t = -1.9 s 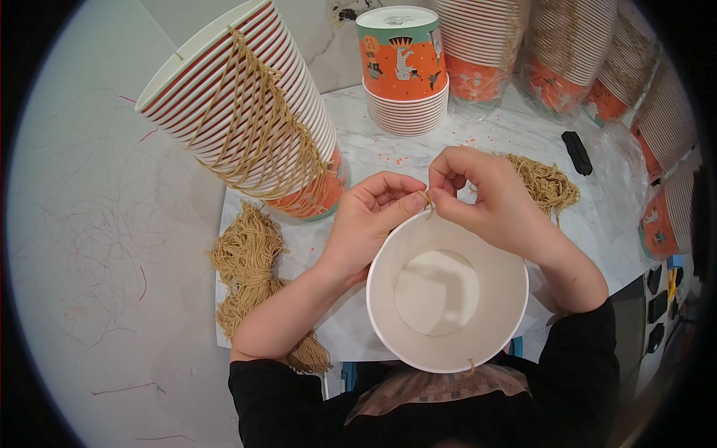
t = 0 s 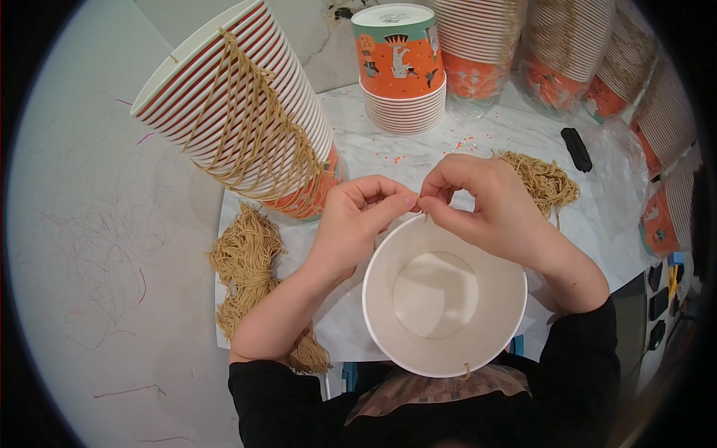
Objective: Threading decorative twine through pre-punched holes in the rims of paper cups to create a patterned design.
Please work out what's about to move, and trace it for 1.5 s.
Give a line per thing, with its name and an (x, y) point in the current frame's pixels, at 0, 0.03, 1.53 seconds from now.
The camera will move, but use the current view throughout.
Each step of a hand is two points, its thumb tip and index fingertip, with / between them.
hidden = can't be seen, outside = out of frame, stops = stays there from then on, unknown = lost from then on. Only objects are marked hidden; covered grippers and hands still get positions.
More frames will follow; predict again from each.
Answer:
left hand: (408, 196)/(412, 199) (406, 196)/(411, 199) (401, 201)/(398, 202)
right hand: (430, 206)/(437, 198) (430, 207)/(437, 199) (445, 217)/(449, 208)

